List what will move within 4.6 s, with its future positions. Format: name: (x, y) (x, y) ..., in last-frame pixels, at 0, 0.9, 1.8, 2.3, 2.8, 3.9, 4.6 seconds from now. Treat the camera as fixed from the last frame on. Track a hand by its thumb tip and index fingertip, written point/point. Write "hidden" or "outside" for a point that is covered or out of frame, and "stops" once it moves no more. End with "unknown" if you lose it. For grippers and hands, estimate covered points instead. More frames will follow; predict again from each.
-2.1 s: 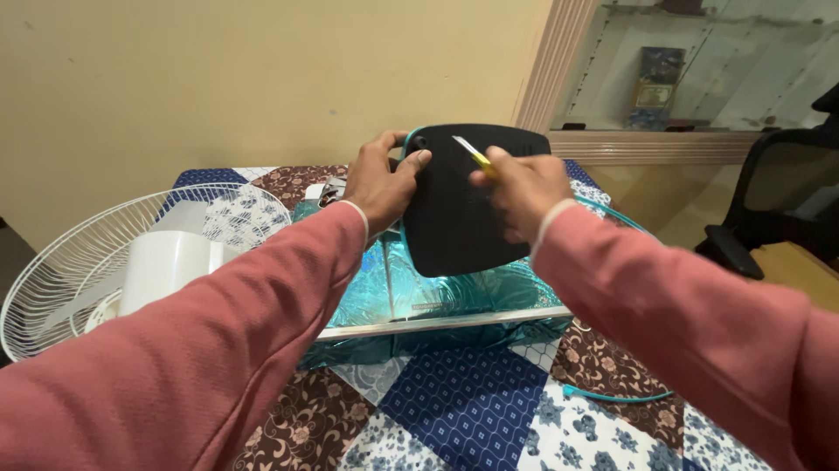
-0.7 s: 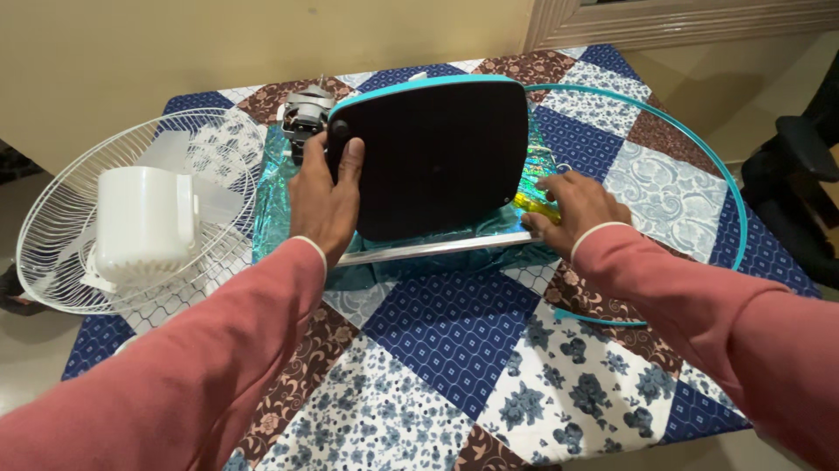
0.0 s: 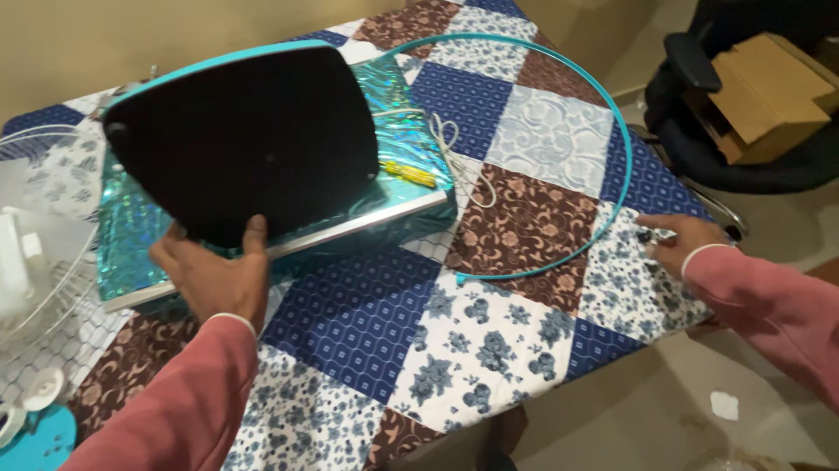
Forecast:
table fan body with black and teal base: (249, 147) (265, 157) (282, 154) stops
left hand: (259, 222)/(182, 219) (236, 249)/(202, 230) (235, 251)/(251, 233) (247, 252)/(268, 216) (366, 242)/(377, 222) (606, 223)/(600, 214) (582, 125)/(578, 113)
right hand: (651, 252)/(639, 226) (525, 199)/(519, 193) (272, 222)/(274, 203) (281, 231)/(284, 220) (384, 231)/(388, 227) (626, 243)/(625, 228) (597, 105)/(596, 106)

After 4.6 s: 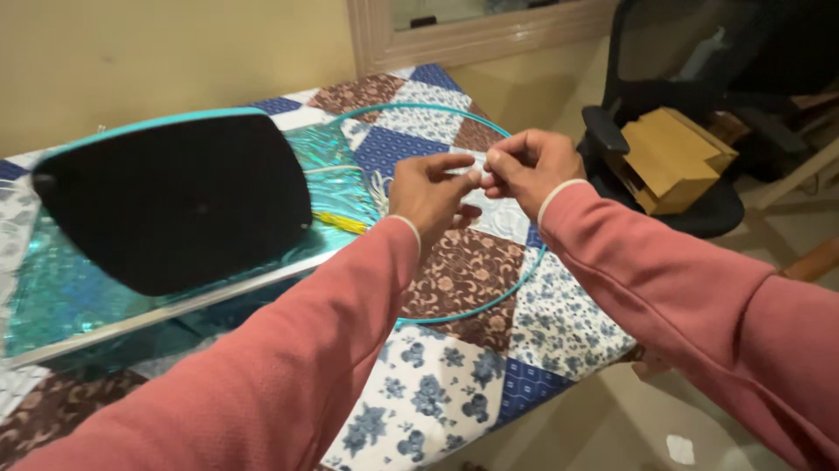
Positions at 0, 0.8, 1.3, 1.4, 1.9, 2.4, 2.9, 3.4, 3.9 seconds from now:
small black rubber foot: hidden (219, 52) (30, 68) (17, 66) (49, 80) (76, 91) (8, 123) (17, 187) (75, 255)
small metal screw: hidden (210, 61) (37, 70) hidden hidden hidden hidden hidden hidden
left hand: (477, 174)/(476, 164) (207, 73)/(224, 53) (14, 86)/(47, 64) outside/(36, 68) outside/(48, 77) (22, 106)/(78, 106) outside outside/(25, 190) (81, 241)/(121, 259)
right hand: (494, 157)/(495, 158) (248, 67)/(250, 48) (44, 60)/(66, 45) (36, 58)/(68, 50) (67, 65)/(77, 38) (108, 71)/(108, 70) (53, 108)/(40, 101) (15, 178)/(35, 165) (71, 260)/(100, 256)

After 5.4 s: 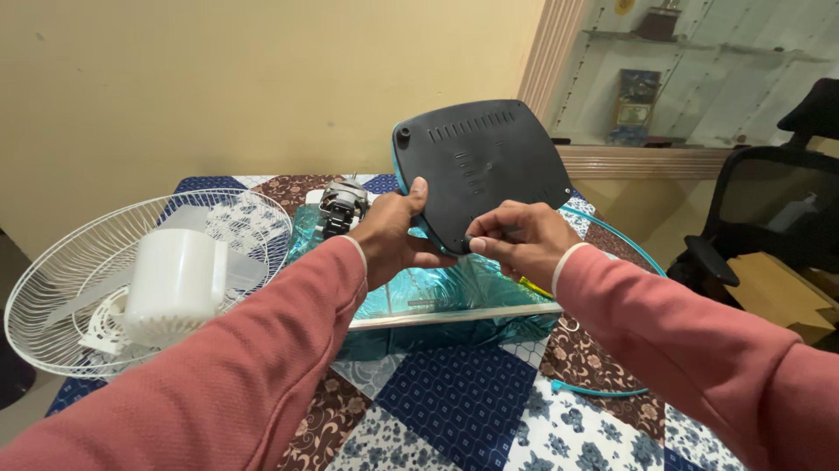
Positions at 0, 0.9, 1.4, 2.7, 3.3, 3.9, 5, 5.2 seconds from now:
yellow-handled screwdriver: (532, 285) (532, 285) (532, 285) hidden (533, 294) (541, 282) (513, 222) (513, 226)
small black rubber foot: (467, 245) (450, 248) (450, 246) (451, 240) (439, 234) (437, 232) (449, 230) (446, 230)
small metal screw: hidden hidden hidden (455, 235) (440, 233) (438, 231) (450, 227) (448, 228)
left hand: (422, 178)/(444, 204) (416, 183)/(438, 207) (416, 182)/(435, 203) (421, 178)/(432, 200) (410, 174)/(426, 190) (403, 173)/(423, 194) (414, 172)/(444, 192) (413, 172)/(440, 192)
right hand: (475, 245)/(472, 241) (456, 237)/(454, 236) (454, 236)/(456, 234) (458, 233)/(458, 241) (526, 275)/(530, 260) (539, 285)/(540, 269) (502, 229)/(494, 212) (503, 233)/(494, 216)

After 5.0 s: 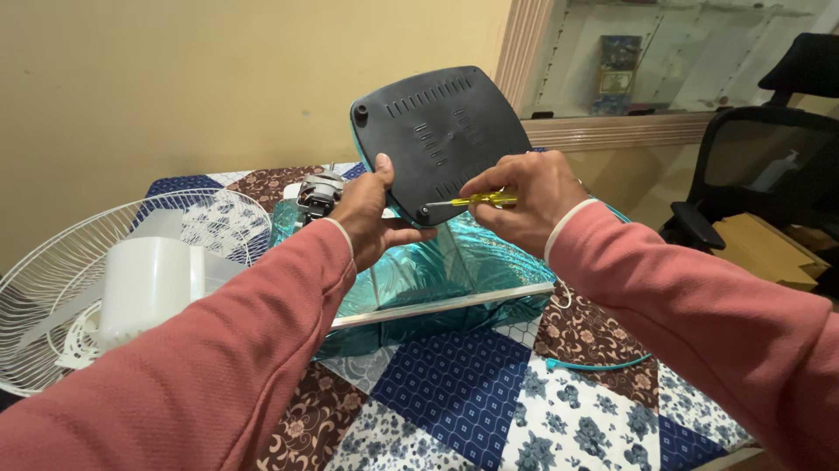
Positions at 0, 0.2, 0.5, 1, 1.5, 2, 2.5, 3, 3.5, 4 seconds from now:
yellow-handled screwdriver: (485, 199) (485, 203) (483, 205) (457, 201) (453, 209) (463, 208) (460, 208) (457, 208) hidden hidden
left hand: (382, 155)/(416, 174) (381, 155)/(412, 174) (381, 157)/(412, 176) (406, 171)/(419, 187) (404, 174)/(417, 194) (404, 176)/(415, 194) (404, 175)/(414, 193) (403, 179)/(412, 195) stops
right hand: (475, 207)/(466, 190) (476, 211)/(467, 194) (472, 211)/(466, 199) (460, 206)/(452, 194) (456, 213)/(460, 212) (466, 213)/(472, 199) (449, 214)/(482, 214) (460, 219)/(467, 201) (440, 216)/(483, 217) (454, 229)/(482, 224)

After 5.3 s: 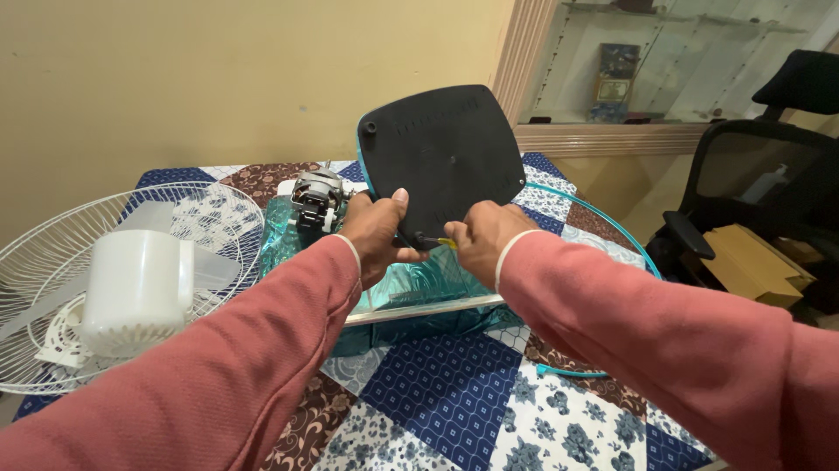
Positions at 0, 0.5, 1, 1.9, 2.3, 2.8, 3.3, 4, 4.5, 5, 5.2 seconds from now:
right hand: (445, 228)/(471, 249) (448, 240)/(475, 248) (447, 228)/(445, 258) (446, 240)/(469, 246) (458, 237)/(446, 258) (454, 256)/(474, 256) (438, 235)/(464, 242) (449, 243)/(466, 238) (442, 231)/(462, 250) (443, 253)/(463, 251) (445, 249)/(460, 251)

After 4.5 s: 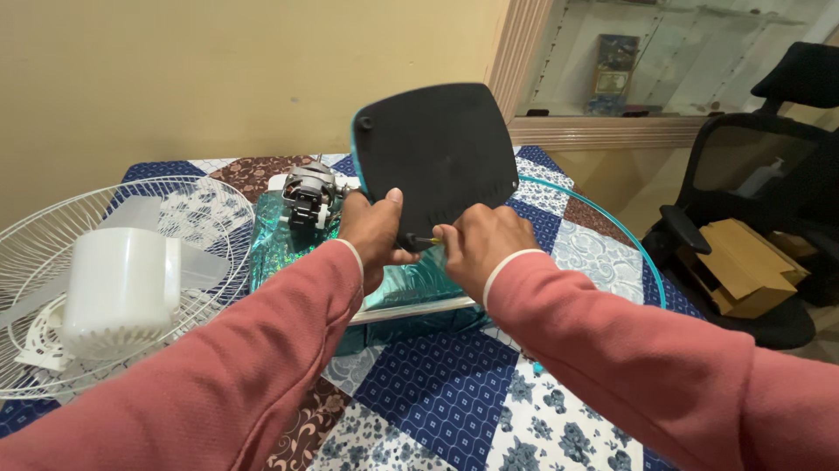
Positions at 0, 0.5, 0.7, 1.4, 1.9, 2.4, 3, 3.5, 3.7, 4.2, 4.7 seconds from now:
table fan body with black and teal base: (435, 158) (437, 169) (439, 165) (441, 160) (440, 167) (442, 166) (443, 165) (440, 175) (451, 191) (463, 226) (452, 236)
yellow-handled screwdriver: (437, 241) (451, 250) (445, 246) hidden hidden (448, 259) (448, 260) (502, 279) (515, 270) (558, 289) (569, 294)
small black rubber foot: (409, 239) (410, 246) (412, 240) (413, 242) (414, 244) (415, 242) (418, 240) (412, 246) (418, 258) hidden hidden
left hand: (395, 190)/(389, 203) (401, 198)/(390, 203) (402, 190)/(394, 195) (402, 193)/(391, 199) (404, 194)/(394, 197) (407, 194)/(397, 193) (405, 194)/(398, 197) (405, 200)/(393, 197) (415, 211)/(397, 205) (427, 257)/(404, 244) (411, 260)/(381, 256)
right hand: (439, 232)/(459, 251) (439, 254)/(460, 252) (442, 251)/(457, 252) (436, 240)/(454, 256) (438, 241)/(441, 275) (453, 248)/(444, 261) (455, 259)/(441, 260) (491, 253)/(480, 277) (492, 240)/(488, 258) (532, 265)/(530, 272) (542, 274)/(541, 281)

